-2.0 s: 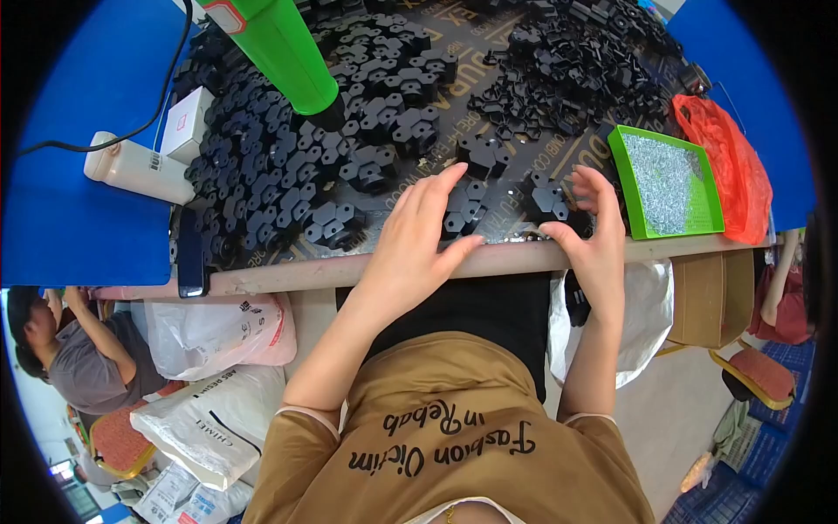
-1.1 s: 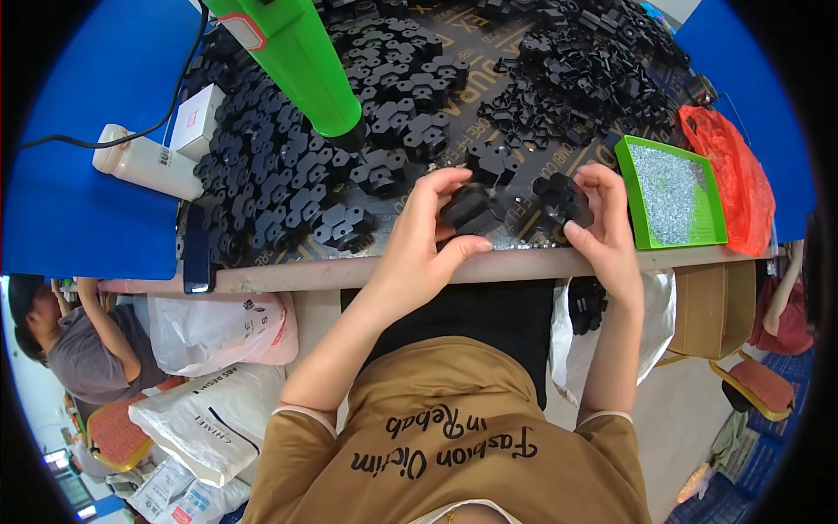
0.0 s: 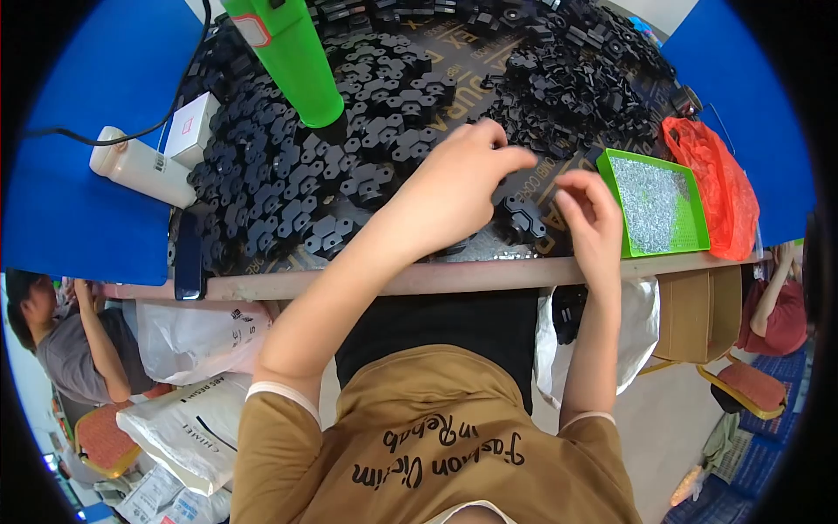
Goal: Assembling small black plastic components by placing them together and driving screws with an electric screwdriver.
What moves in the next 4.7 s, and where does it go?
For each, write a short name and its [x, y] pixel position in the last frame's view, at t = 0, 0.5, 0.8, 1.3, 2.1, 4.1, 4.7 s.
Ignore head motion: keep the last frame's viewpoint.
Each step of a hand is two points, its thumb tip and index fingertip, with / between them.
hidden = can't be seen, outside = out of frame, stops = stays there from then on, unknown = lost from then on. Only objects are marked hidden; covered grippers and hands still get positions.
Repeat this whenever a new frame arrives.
black plastic hexagonal assembly: [448, 245] [418, 247] [436, 237] [438, 236] [450, 233] [444, 239] [439, 243]
small black plastic piece: hidden hidden hidden [547, 153] [483, 191] hidden hidden
small black plastic piece: hidden hidden hidden hidden hidden [500, 125] [455, 222]
left hand: [481, 185]/[528, 158] [411, 274]/[415, 242] [424, 259]/[428, 222] [452, 260]/[430, 195] [477, 231]/[454, 195] [453, 271]/[416, 201] [447, 263]/[424, 203]
right hand: [560, 197]/[558, 182] [521, 161]/[530, 155] [545, 180]/[540, 165] [548, 173]/[531, 133] [489, 200]/[463, 175] [503, 134]/[495, 120] [470, 218]/[457, 214]

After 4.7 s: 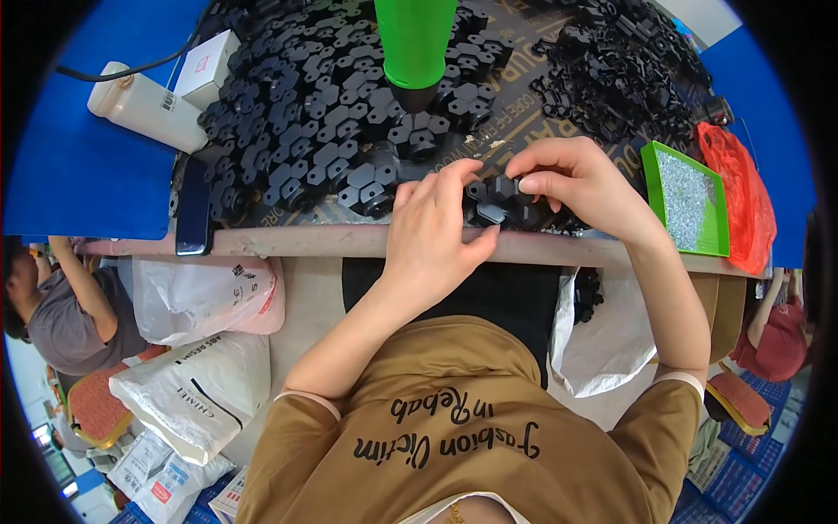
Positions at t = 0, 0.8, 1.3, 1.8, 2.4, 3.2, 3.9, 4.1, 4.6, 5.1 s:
small black plastic piece: [505, 187] [491, 191] [494, 200] [564, 226] [488, 294] [518, 191] [495, 204] hidden hidden hidden
left hand: [489, 229]/[474, 163] [485, 225]/[479, 178] [487, 231]/[474, 158] [516, 258]/[487, 180] [506, 298]/[499, 295] [491, 231]/[479, 159] [484, 228]/[481, 182] [485, 232]/[487, 192] [487, 230]/[499, 206] [491, 245]/[515, 225]
right hand: [522, 185]/[508, 179] [510, 180]/[512, 159] [501, 206]/[503, 180] [579, 221]/[592, 202] [509, 320]/[510, 280] [530, 213]/[535, 187] [513, 225]/[515, 199] [509, 237]/[512, 202] [540, 107]/[549, 95] [581, 116]/[575, 81]

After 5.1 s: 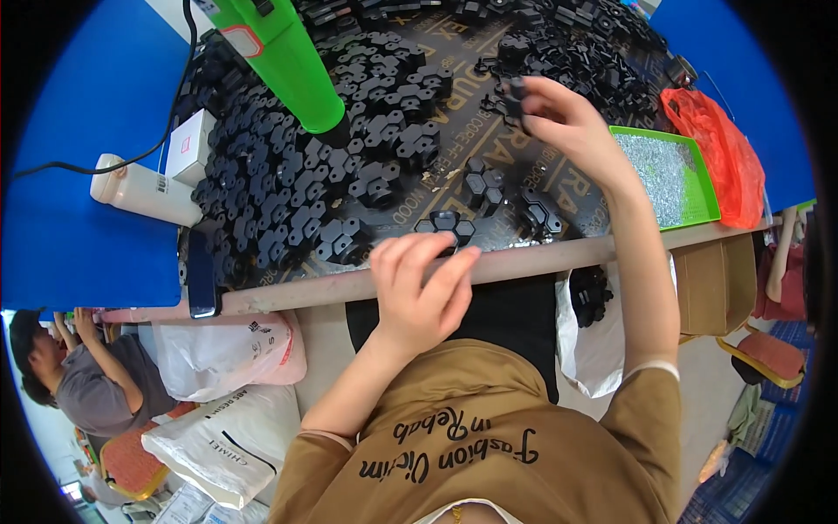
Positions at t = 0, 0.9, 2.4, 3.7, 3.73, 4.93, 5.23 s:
black plastic hexagonal assembly: [444, 231] [444, 231] [447, 230] [422, 238] [423, 237] [429, 222] [435, 238]
black plastic hexagonal assembly: [540, 216] [540, 216] [527, 208] [484, 222] stops
black plastic hexagonal assembly: [483, 187] [483, 187] [483, 187] [483, 187] [483, 187] [530, 188] [532, 190]
small black plastic piece: [515, 102] [548, 291] hidden hidden hidden hidden hidden
left hand: [459, 271]/[471, 249] [548, 304]/[541, 287] [462, 255]/[456, 194] [436, 253]/[423, 214] [437, 252]/[423, 211] [465, 254]/[439, 216] [433, 254]/[438, 205]
right hand: [522, 125]/[511, 91] [555, 304]/[562, 276] [536, 233]/[532, 185] [505, 182]/[480, 162] [500, 184]/[470, 163] [531, 204]/[546, 177] [527, 202]/[527, 162]

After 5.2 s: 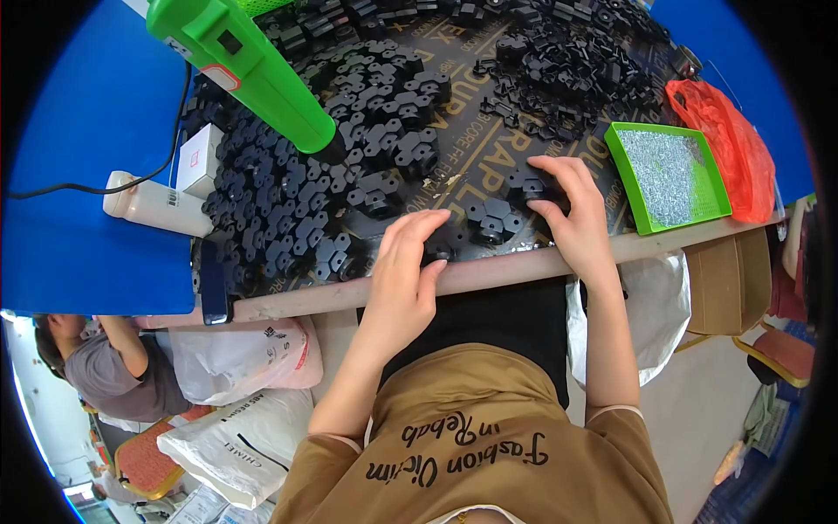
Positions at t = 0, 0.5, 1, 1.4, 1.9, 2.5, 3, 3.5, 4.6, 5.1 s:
black plastic hexagonal assembly: [494, 220] [494, 220] [494, 220] [512, 232] [514, 234] [514, 234] [514, 234] [492, 239] [515, 233] [515, 233]
black plastic hexagonal assembly: [537, 194] [487, 190] [475, 199] [488, 196] [510, 182] [531, 167] [508, 198] [484, 192] [509, 195] [509, 195]
green tray of screws: [669, 177] [669, 177] [669, 177] [669, 177] [669, 177] [669, 177] [669, 177] [669, 177] [663, 169] [629, 167]
left hand: [438, 261]/[441, 212] [462, 266]/[471, 230] [450, 255]/[441, 216] [486, 217]/[480, 170] [477, 230]/[474, 197] [496, 215]/[485, 186] [453, 215]/[459, 188] [481, 185]/[468, 175] [501, 231]/[495, 192] [536, 209]/[537, 194]
right hand: [533, 205]/[532, 165] [492, 187]/[489, 163] [481, 188]/[463, 174] [515, 259]/[519, 201] [504, 188]/[494, 159] [539, 187]/[517, 148] [522, 198]/[506, 173] [496, 196]/[483, 174] [637, 218]/[633, 196] [582, 212]/[577, 188]

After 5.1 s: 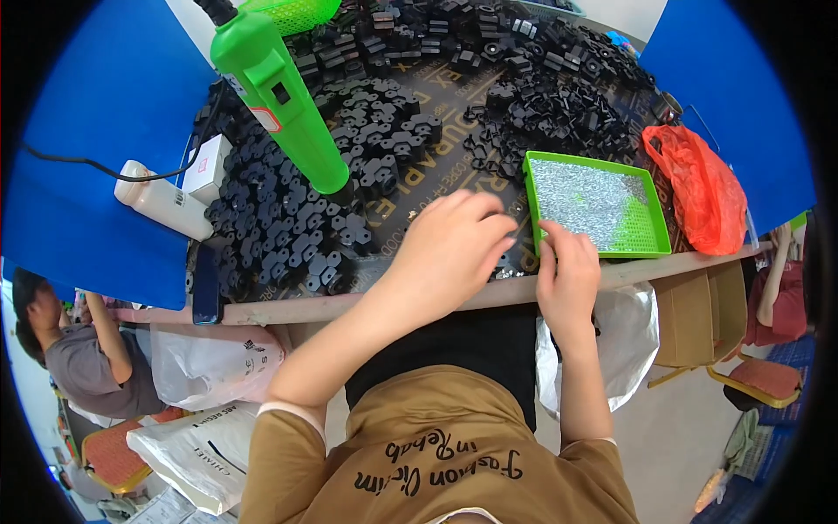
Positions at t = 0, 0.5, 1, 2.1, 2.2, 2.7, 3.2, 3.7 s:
left hand: [505, 241]/[507, 228] [545, 201]/[546, 191] [550, 181]/[553, 178] [454, 221]/[454, 216] [455, 225]/[455, 222] [463, 238]/[460, 209] [467, 234]/[468, 209] [475, 220]/[475, 204]
right hand: [550, 246]/[546, 224] [557, 213]/[558, 203] [570, 203]/[575, 201] [517, 220]/[520, 216] [516, 221]/[519, 216] [502, 212]/[502, 206] [506, 221]/[509, 214] [531, 228]/[522, 214]

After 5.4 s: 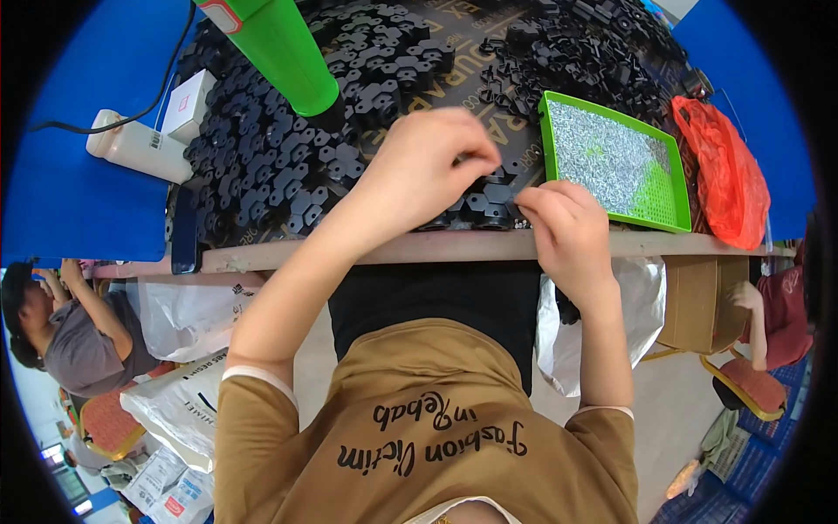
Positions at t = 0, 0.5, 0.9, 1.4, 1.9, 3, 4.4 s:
left hand: [492, 165]/[492, 155] [468, 209]/[471, 203] [566, 150]/[567, 146] [572, 149]/[574, 146] [577, 144]/[580, 138] [403, 211]/[405, 205] [576, 147]/[576, 142]
right hand: [534, 208]/[528, 199] [537, 222]/[525, 207] [589, 169]/[592, 161] [601, 160]/[604, 158] [615, 158]/[617, 154] [494, 195]/[496, 194] [599, 164]/[601, 161]

